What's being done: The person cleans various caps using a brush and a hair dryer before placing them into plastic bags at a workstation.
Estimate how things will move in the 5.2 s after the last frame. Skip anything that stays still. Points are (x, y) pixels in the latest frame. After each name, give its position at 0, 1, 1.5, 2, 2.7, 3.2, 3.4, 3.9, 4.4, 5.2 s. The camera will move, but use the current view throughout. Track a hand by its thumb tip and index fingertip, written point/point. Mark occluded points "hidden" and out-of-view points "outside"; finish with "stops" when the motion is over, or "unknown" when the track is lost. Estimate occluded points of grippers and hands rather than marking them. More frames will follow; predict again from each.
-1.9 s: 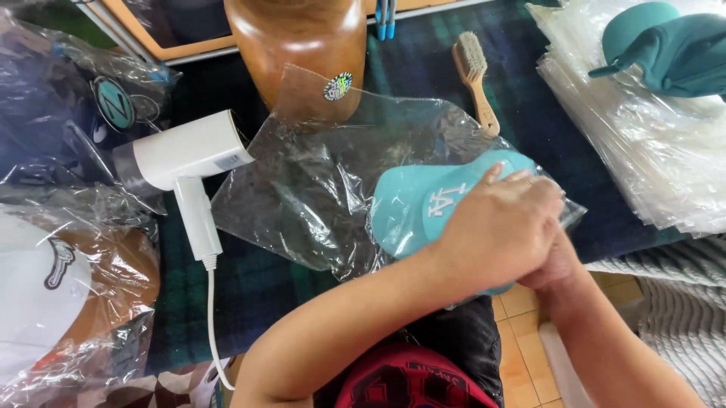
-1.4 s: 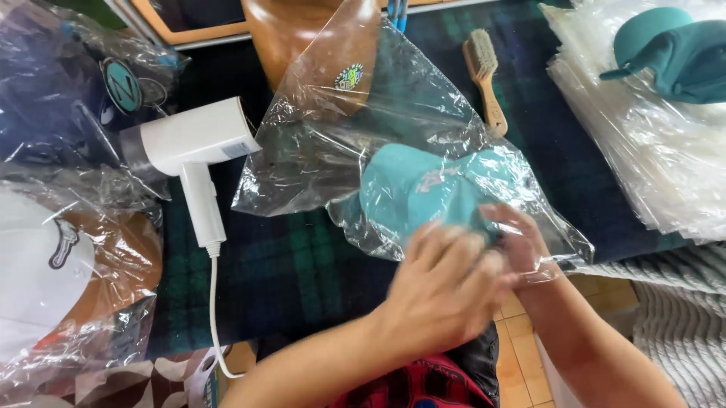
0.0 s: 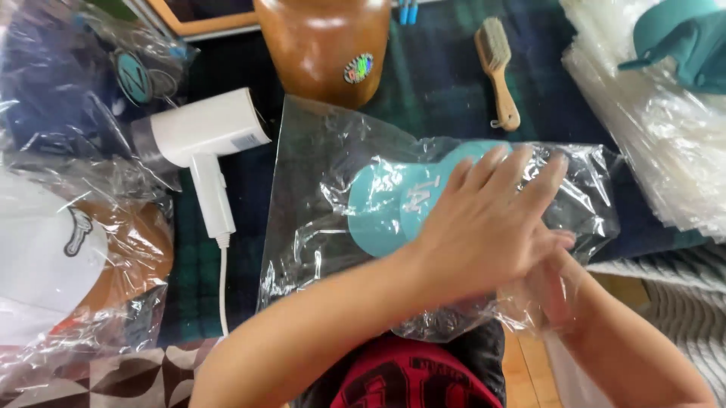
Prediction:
turquoise LA baseball cap: (417, 202) (410, 202) (379, 197) (388, 204) (338, 208) (342, 228) (342, 228) (342, 228) (342, 228) (368, 222)
clear plastic bag: (391, 210) (432, 209) (453, 209) (453, 207) (417, 209) (421, 207) (425, 213) (446, 210) (443, 205) (465, 193)
left hand: (566, 242)/(558, 158) (459, 255)/(449, 233) (454, 320)/(460, 320) (280, 211)/(262, 192) (262, 227)/(242, 209) (304, 194)/(290, 149) (447, 77)/(434, 61) (470, 88)/(469, 90) (461, 79)/(460, 83) (453, 53)/(455, 62)
right hand: (476, 202)/(459, 180) (460, 215)/(451, 218) (407, 194)/(397, 185) (429, 203)/(437, 212) (544, 182)/(510, 215) (616, 195)/(589, 197) (612, 209)/(595, 204) (565, 199)/(560, 186) (560, 187)/(555, 167) (664, 207)/(678, 199)

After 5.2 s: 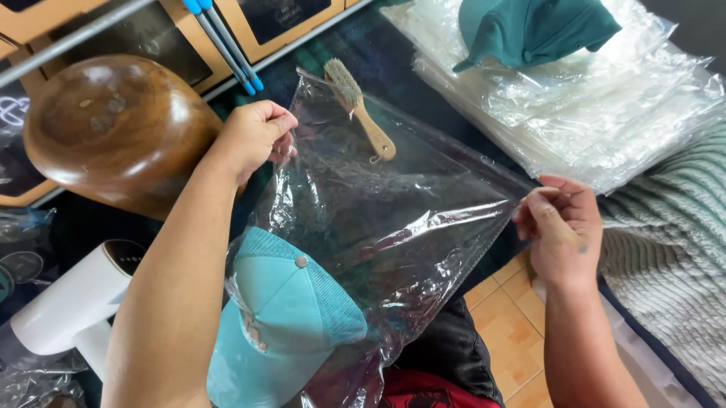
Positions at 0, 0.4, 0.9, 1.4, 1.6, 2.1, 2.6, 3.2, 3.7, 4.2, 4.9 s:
turquoise LA baseball cap: (284, 312) (288, 303) (293, 296) (307, 291) (309, 290) (309, 290) (304, 294) (290, 300) (309, 281) (339, 281) (329, 319)
clear plastic bag: (369, 238) (368, 225) (372, 229) (376, 225) (375, 225) (374, 232) (369, 233) (357, 243) (332, 232) (346, 236) (340, 243)
left hand: (291, 120)/(298, 126) (293, 97)/(300, 101) (313, 86)/(304, 69) (323, 58)/(331, 63) (319, 51)/(331, 61) (327, 59)/(325, 46) (325, 61)/(321, 47) (282, 112)/(266, 93) (236, 199)/(238, 217) (230, 239)/(234, 241) (200, 312)/(186, 281)
right hand: (536, 194)/(544, 182) (524, 191)/(542, 170) (523, 191)/(537, 167) (535, 193)/(531, 190) (542, 202)/(529, 193) (521, 191)/(539, 162) (424, 138)/(424, 144) (525, 223)/(531, 215) (422, 156)/(418, 155) (411, 172)/(411, 145) (424, 209)/(414, 160)

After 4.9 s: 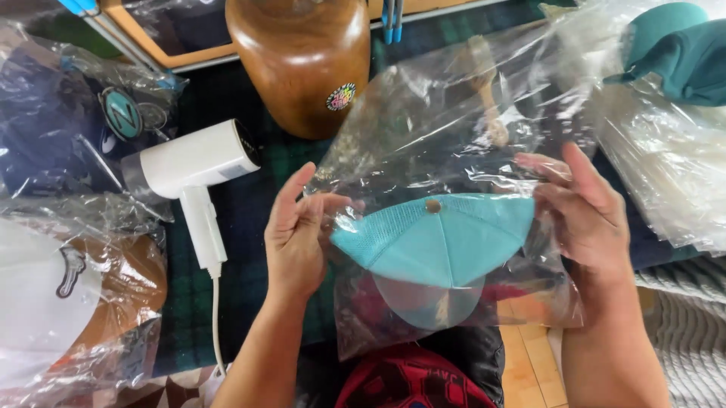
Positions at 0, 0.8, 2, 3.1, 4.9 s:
turquoise LA baseball cap: (433, 252) (411, 279) (375, 184) (380, 199) outside
clear plastic bag: (459, 193) (405, 234) (393, 209) (381, 205) outside
left hand: (320, 204)/(317, 173) (328, 284)/(326, 232) (279, 154)/(274, 130) (382, 235)/(353, 168) outside
right hand: (543, 194)/(556, 145) (474, 235)/(460, 215) (485, 129)/(480, 81) (394, 235)/(411, 164) outside/(50, 404)

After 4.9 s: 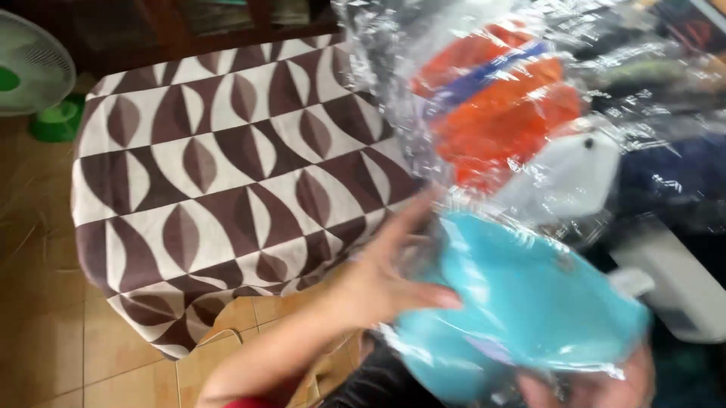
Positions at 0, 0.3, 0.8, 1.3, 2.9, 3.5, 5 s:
turquoise LA baseball cap: (516, 306) (257, 141) (284, 77) (304, 52) hidden hidden hidden
clear plastic bag: (510, 300) (258, 148) (286, 84) (305, 63) hidden hidden hidden
left hand: (449, 301)/(438, 196) (241, 149)/(182, 97) (291, 104)/(248, 77) (330, 101)/(315, 73) unknown
right hand: (478, 352)/(564, 282) (273, 158)/(307, 101) (306, 113)/(315, 84) (331, 118)/(338, 90) outside unknown

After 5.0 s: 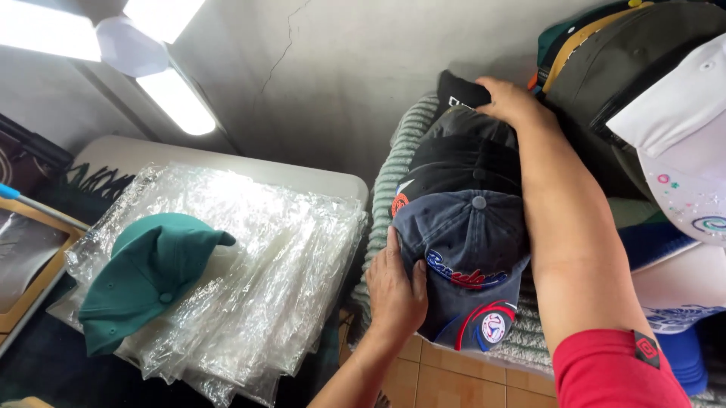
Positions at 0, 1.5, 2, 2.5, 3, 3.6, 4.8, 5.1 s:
blue denim Barcelona cap: (465, 261) outside outside outside outside outside outside outside
left hand: (421, 266)/(389, 231) outside outside unknown
right hand: (472, 114)/(474, 83) outside outside outside outside outside outside outside

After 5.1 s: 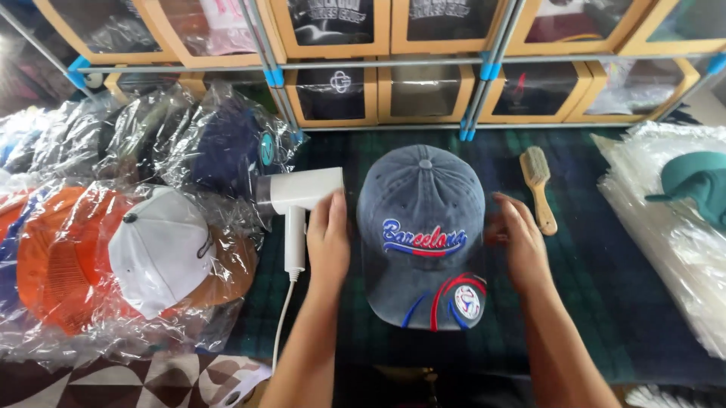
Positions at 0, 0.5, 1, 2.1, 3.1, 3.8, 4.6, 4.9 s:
wooden bristle brush: (539, 188) (539, 188) (539, 188) (461, 166) (494, 193) (481, 176) (474, 206) (524, 203)
left hand: (346, 197)/(346, 192) (359, 260)/(350, 238) (377, 165)/(387, 151) (366, 168)/(382, 156) (361, 171)/(378, 161) stops
right hand: (495, 208)/(487, 198) (479, 263)/(478, 247) (464, 155)/(440, 153) (493, 194)/(483, 154) (510, 242)/(518, 203) (500, 204)/(499, 183) (491, 253)/(496, 222) (523, 251)/(526, 226)

